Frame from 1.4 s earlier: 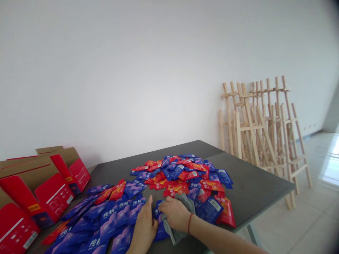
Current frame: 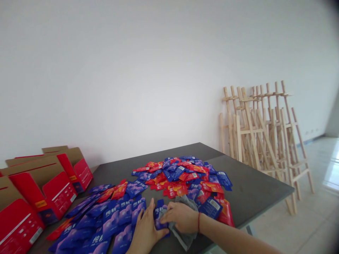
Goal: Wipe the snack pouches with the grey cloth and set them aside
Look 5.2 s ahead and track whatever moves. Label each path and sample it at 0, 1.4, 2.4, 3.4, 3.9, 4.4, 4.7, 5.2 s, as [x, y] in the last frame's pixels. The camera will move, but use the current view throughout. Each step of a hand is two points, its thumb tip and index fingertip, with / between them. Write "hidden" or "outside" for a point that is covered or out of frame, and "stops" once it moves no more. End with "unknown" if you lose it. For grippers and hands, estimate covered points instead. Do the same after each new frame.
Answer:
grey cloth: [184, 223] [183, 220] [183, 217] [184, 214] [182, 215] [176, 213] [172, 211] [173, 212]
blue snack pouch: [161, 218] [161, 219] [162, 217] [162, 203] [158, 212] [157, 213] stops
left hand: [161, 230]/[154, 200] [159, 235]/[155, 203] [159, 231]/[157, 206] [155, 217]/[161, 202] [158, 222]/[153, 209] [158, 225]/[149, 202] stops
right hand: [173, 226]/[158, 228] [171, 222]/[160, 216] [170, 217]/[163, 213] [173, 212]/[165, 207] [171, 213]/[162, 207] [164, 212]/[156, 210] [160, 215]/[152, 215] [162, 216]/[153, 218]

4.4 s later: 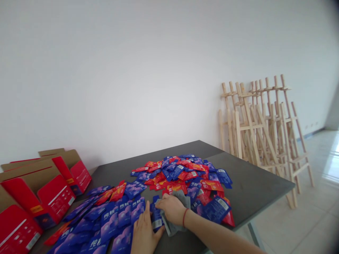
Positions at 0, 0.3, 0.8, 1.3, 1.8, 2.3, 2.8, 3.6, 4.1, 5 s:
blue snack pouch: [157, 214] [156, 215] [156, 216] [157, 216] [156, 216] [158, 213] [155, 199] [136, 190] [130, 191] [127, 191]
left hand: [157, 226]/[149, 203] [156, 226]/[148, 205] [157, 228]/[147, 203] [158, 230]/[147, 204] [157, 228]/[148, 206] [164, 222]/[158, 208] [158, 208]/[159, 195] [145, 189]/[143, 182] [142, 192]/[137, 187] [147, 186]/[149, 180]
right hand: [164, 213]/[156, 211] [159, 216]/[152, 216] [161, 217]/[153, 219] [166, 217]/[154, 220] [161, 214]/[152, 212] [166, 213]/[160, 211] [167, 207]/[160, 201] [167, 208]/[159, 202] stops

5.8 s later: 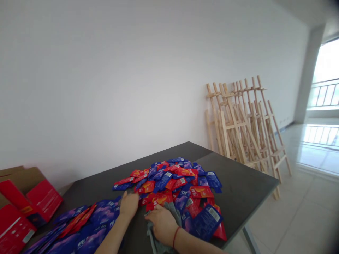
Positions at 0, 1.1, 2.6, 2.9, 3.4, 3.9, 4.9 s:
grey cloth: [163, 227] [162, 238] [167, 249] [173, 246] [169, 247] [165, 247] [161, 242]
blue snack pouch: [130, 193] [142, 233] outside [148, 249] [145, 248] [136, 249] [127, 224]
left hand: [135, 198]/[138, 199] [143, 245]/[136, 219] [141, 246]/[142, 251] [139, 233]/[140, 238] [136, 231]/[136, 236] [131, 224]/[132, 228] [130, 223]/[130, 219]
right hand: [153, 228]/[144, 221] [154, 231]/[144, 215] [159, 251]/outside [165, 245]/[155, 246] [161, 246]/[149, 248] [156, 243]/[145, 237] [155, 226]/[149, 211]

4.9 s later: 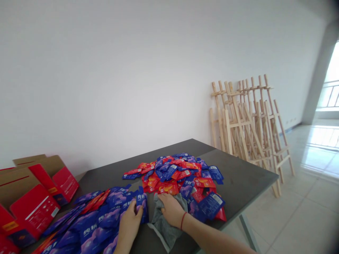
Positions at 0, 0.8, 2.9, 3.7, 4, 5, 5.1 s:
grey cloth: [167, 222] [170, 218] [171, 224] [170, 220] [170, 222] [175, 225] [175, 226]
blue snack pouch: [139, 205] [153, 211] hidden hidden hidden hidden hidden
red snack pouch: [166, 188] [166, 188] [166, 188] [162, 189] [158, 194] [153, 216] [154, 217]
left hand: [140, 205]/[140, 203] [151, 223]/[150, 202] unknown
right hand: [162, 209]/[156, 197] [160, 205]/[156, 203] [161, 217]/[157, 215] [160, 225]/[157, 219] [160, 230]/[153, 225] [165, 218]/[158, 213] [166, 216]/[158, 210]

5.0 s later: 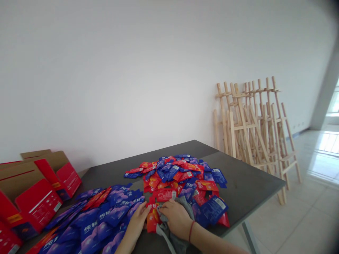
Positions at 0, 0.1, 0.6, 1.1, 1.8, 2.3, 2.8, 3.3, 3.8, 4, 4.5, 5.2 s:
grey cloth: [176, 227] [176, 228] [174, 226] [173, 224] [175, 226] [179, 227] [177, 222] [177, 224] [174, 220] [173, 222] [180, 225] [182, 228]
right hand: [166, 219]/[159, 214] [166, 218]/[158, 211] [162, 220]/[155, 216] [161, 225]/[152, 221] [163, 237]/[153, 237] [170, 231]/[163, 232] [164, 212]/[161, 209] [167, 228]/[156, 227] [159, 212]/[157, 210] [158, 216]/[155, 211] [169, 227]/[160, 227] [169, 234]/[163, 233]

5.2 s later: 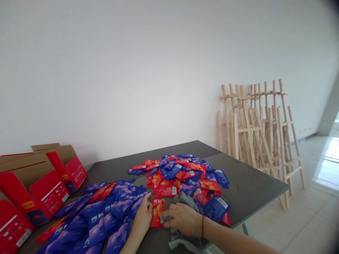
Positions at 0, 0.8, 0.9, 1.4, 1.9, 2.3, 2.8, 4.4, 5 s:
grey cloth: [184, 224] [176, 219] [174, 218] [173, 214] [178, 227] [169, 230] [170, 228] [174, 226] [179, 225]
red snack pouch: [157, 213] [158, 211] [157, 211] [157, 211] [154, 210] [157, 203] [158, 201] hidden [158, 207]
left hand: [151, 204]/[151, 194] [152, 203]/[153, 193] [152, 203]/[153, 194] [153, 204]/[154, 194] [149, 200]/[149, 192] [158, 202]/[157, 193] [157, 202]/[156, 200] unknown
right hand: [171, 229]/[165, 228] [166, 206]/[162, 205] [163, 208]/[158, 205] [162, 203]/[158, 200] [168, 229]/[160, 221] [158, 216]/[156, 215] [165, 209]/[161, 210] [160, 235]/[150, 224] [172, 218]/[165, 217]

